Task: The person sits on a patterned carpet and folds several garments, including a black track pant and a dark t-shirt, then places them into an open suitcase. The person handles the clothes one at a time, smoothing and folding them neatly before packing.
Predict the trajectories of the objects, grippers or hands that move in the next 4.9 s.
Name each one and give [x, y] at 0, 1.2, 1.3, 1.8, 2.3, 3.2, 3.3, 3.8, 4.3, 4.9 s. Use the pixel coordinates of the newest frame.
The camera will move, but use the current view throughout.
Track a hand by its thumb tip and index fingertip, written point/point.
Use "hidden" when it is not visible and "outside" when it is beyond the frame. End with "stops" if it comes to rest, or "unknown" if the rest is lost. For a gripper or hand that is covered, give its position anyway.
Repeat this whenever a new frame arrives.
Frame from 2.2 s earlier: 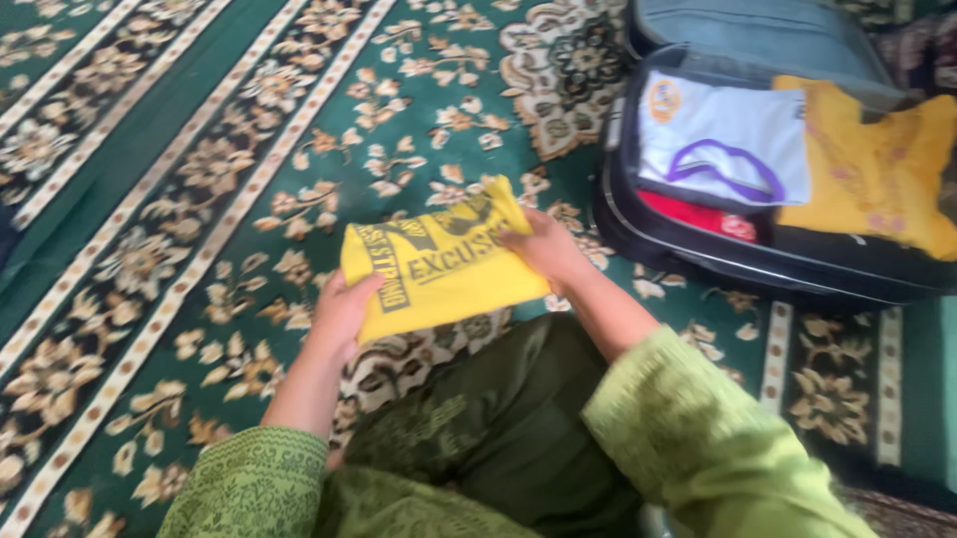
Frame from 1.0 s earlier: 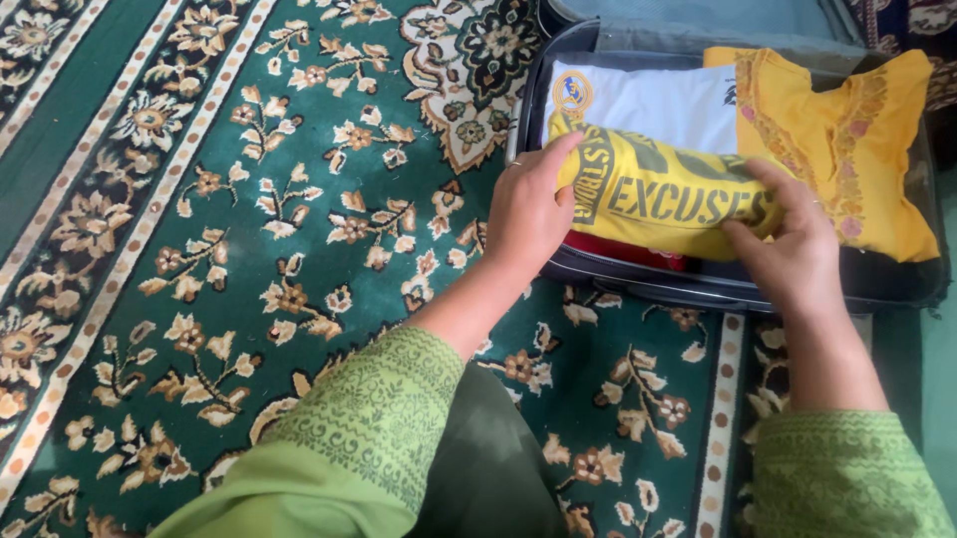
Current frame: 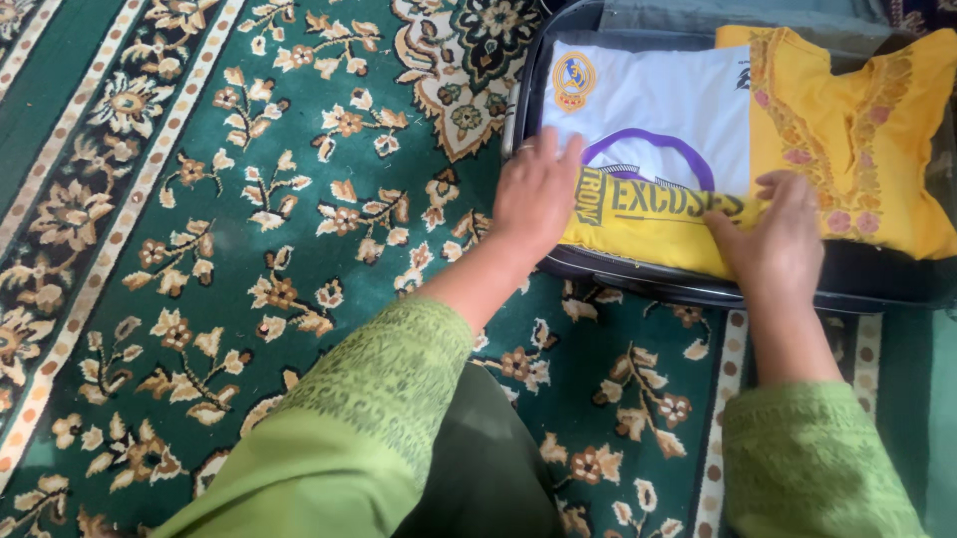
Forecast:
yellow printed t-shirt: [653, 218] [636, 212] [637, 214] [598, 243] hidden hidden hidden hidden hidden hidden
black track pants with white piping: hidden hidden hidden outside outside outside outside outside [149, 430] [85, 468]
left hand: [573, 183]/[581, 142] [476, 269]/[504, 238] [417, 294]/[436, 265] [185, 424]/[170, 393] outside outside outside outside outside outside
right hand: [712, 217]/[765, 187] [716, 207]/[721, 207] [720, 200]/[724, 200] [371, 295]/[370, 281] [323, 393]/[275, 359] [297, 385]/[266, 347] [289, 391]/[255, 349] outside/[6, 530] [312, 288]/[307, 301] [166, 460]/[144, 394]

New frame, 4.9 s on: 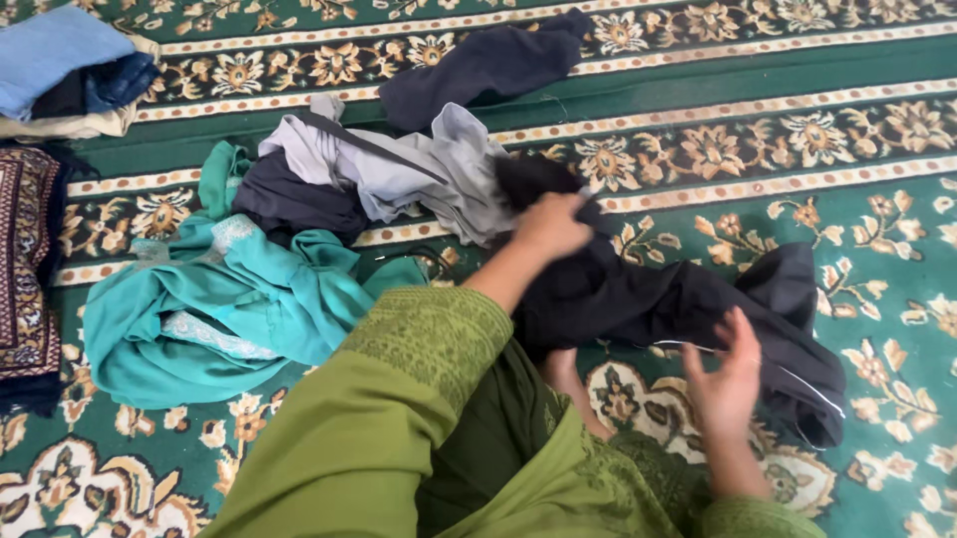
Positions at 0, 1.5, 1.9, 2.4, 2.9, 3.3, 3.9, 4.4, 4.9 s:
black track pants with white piping: [665, 299] [747, 316] [746, 317] [741, 309] [740, 308] [735, 302] [741, 306] [737, 308] [743, 314]
light grey garment: [411, 167] [417, 171] [396, 172] [341, 189] [332, 196] [301, 184] stops
dark t-shirt with small white logo: [296, 202] [296, 202] [296, 202] [296, 202] [296, 202] [222, 164] [433, 154] [445, 184] [451, 185]
left hand: [583, 230]/[582, 197] [508, 219]/[502, 212] [443, 209]/[430, 201] [295, 244]/[285, 234] [309, 263]/[297, 255] [228, 185]/[206, 175] [384, 180]/[384, 177] [385, 225]/[387, 223] [421, 201]/[394, 183]
right hand: [683, 346]/[741, 310] [754, 349]/[750, 356] [759, 351]/[753, 357] [756, 341]/[748, 347] [757, 337]/[750, 344] [757, 334]/[749, 342] [760, 338]/[751, 347] [752, 342]/[744, 350] [754, 346]/[775, 371]

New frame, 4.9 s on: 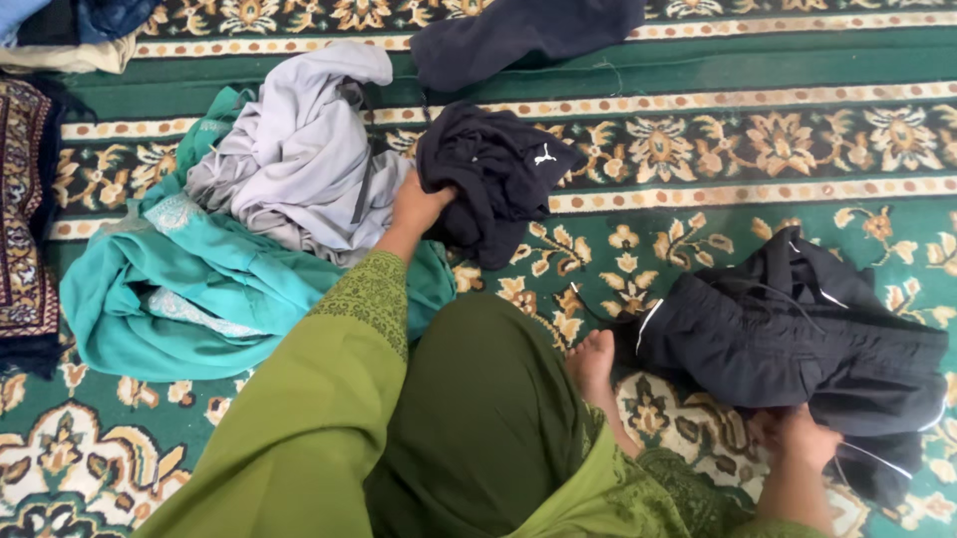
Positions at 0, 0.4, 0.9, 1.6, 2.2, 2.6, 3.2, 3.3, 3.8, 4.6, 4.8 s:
black track pants with white piping: [792, 344] [775, 327] [766, 338] [804, 388] [770, 359] [842, 261] [796, 283] [800, 286] [828, 257] [763, 267] [741, 258]
dark t-shirt with small white logo: [490, 176] [526, 178] [573, 169] [461, 101] stops
left hand: [453, 188]/[425, 164] [521, 153]/[512, 129] [464, 108]/[445, 102] [705, 320]/[716, 297] [735, 404]/[761, 329] [733, 144]/[717, 135] [622, 210]/[613, 185] [647, 225]/[634, 176] [644, 174]/[629, 166] [664, 335]/[683, 287] [630, 304]/[655, 284]
right hand: [803, 382]/[819, 408] [804, 384]/[917, 432] [781, 380]/[758, 382] [665, 439]/[692, 427] [810, 417]/[883, 405] outside [921, 496]/[926, 476] [903, 490]/[912, 469] outside [942, 454]/outside [889, 444]/[946, 413]

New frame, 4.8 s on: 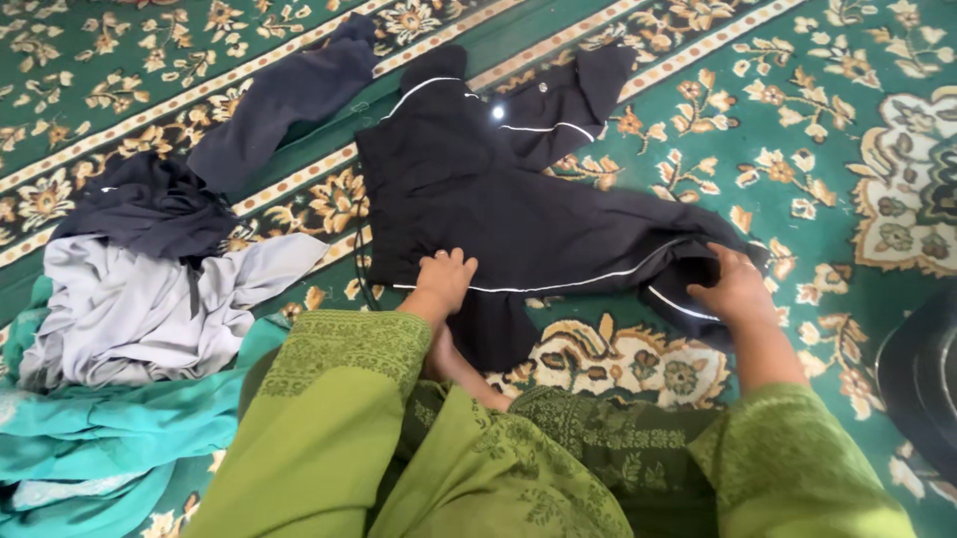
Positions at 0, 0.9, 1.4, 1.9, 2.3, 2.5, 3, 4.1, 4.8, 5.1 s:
black track pants with white piping: [508, 209] [510, 188] [515, 224] [513, 218] [511, 216] [523, 212] [517, 224] [510, 238] [512, 241] [516, 250]
left hand: [454, 292]/[465, 265] [381, 188]/[386, 182] [523, 245]/[528, 237] [553, 296]/[560, 280] [553, 295]/[555, 280] [551, 305]/[551, 286] [552, 324]/[557, 304] [555, 339]/[564, 325] [568, 366]/[579, 350] [559, 327]/[557, 311]
right hand: [691, 287]/[709, 240] [871, 255]/[899, 236] [556, 287]/[570, 281] [597, 245]/[593, 229] [577, 248]/[569, 245] [626, 221]/[618, 214] [605, 243]/[602, 258] [561, 256]/[566, 233] [545, 256]/[541, 239] [637, 305]/[620, 290]

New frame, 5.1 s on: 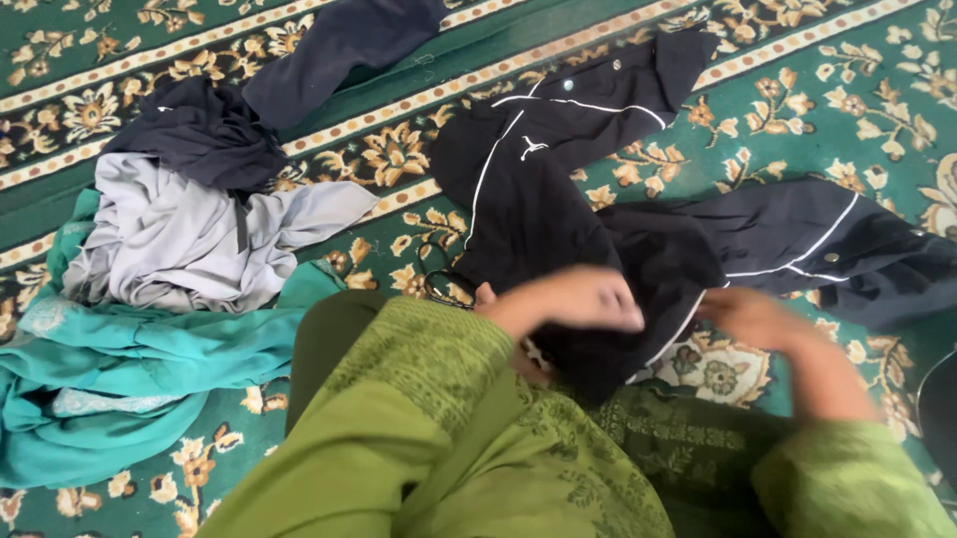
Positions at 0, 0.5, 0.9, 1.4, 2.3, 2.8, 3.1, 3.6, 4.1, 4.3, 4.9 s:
black track pants with white piping: [591, 239] [601, 242] [652, 224] [660, 228] [681, 243] [677, 242] [677, 234] [672, 233] [671, 245] [658, 246] [678, 250]
left hand: [631, 322]/[627, 306] [528, 217]/[512, 203] [650, 288]/[650, 279] [626, 237]/[630, 239] [634, 266]/[677, 238] [654, 291]/[653, 281] [607, 284]/[606, 282] [580, 218]/[567, 203] [598, 288]/[603, 284] [582, 275]/[587, 272] [585, 270]/[596, 237]
right hand: [703, 315]/[687, 298] [662, 275]/[655, 261] [677, 242]/[671, 233] [680, 238]/[674, 228] [711, 247]/[691, 240] [705, 238]/[689, 245] [644, 255]/[634, 243] [586, 291]/[637, 242] [594, 319]/[593, 297] [583, 346]/[584, 331] [623, 303]/[616, 286]

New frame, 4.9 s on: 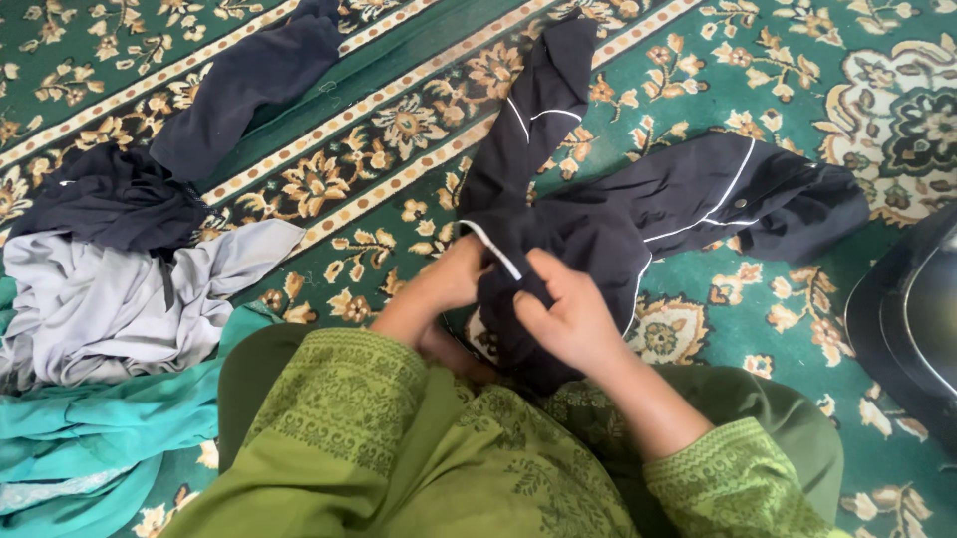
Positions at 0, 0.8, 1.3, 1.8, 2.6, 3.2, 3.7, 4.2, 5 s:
black track pants with white piping: [576, 232] [520, 188] [503, 177] [502, 168] [493, 181] [433, 203] [418, 190] [429, 193] [469, 252]
left hand: [505, 268]/[510, 233] [400, 109]/[396, 103] [269, 102]/[267, 92] [454, 236]/[458, 238] [352, 276]/[353, 273] [319, 294]/[311, 296] [284, 237]/[285, 226] [301, 249]/[260, 229] [310, 226]/[300, 226]
right hand: [519, 299]/[510, 283] [497, 311]/[472, 275] [664, 238]/[653, 212] [712, 224]/[707, 204] [712, 226]/[721, 202] [739, 218]/[737, 208] [748, 217]/[746, 205] [559, 163]/[551, 156] [694, 213]/[682, 195]

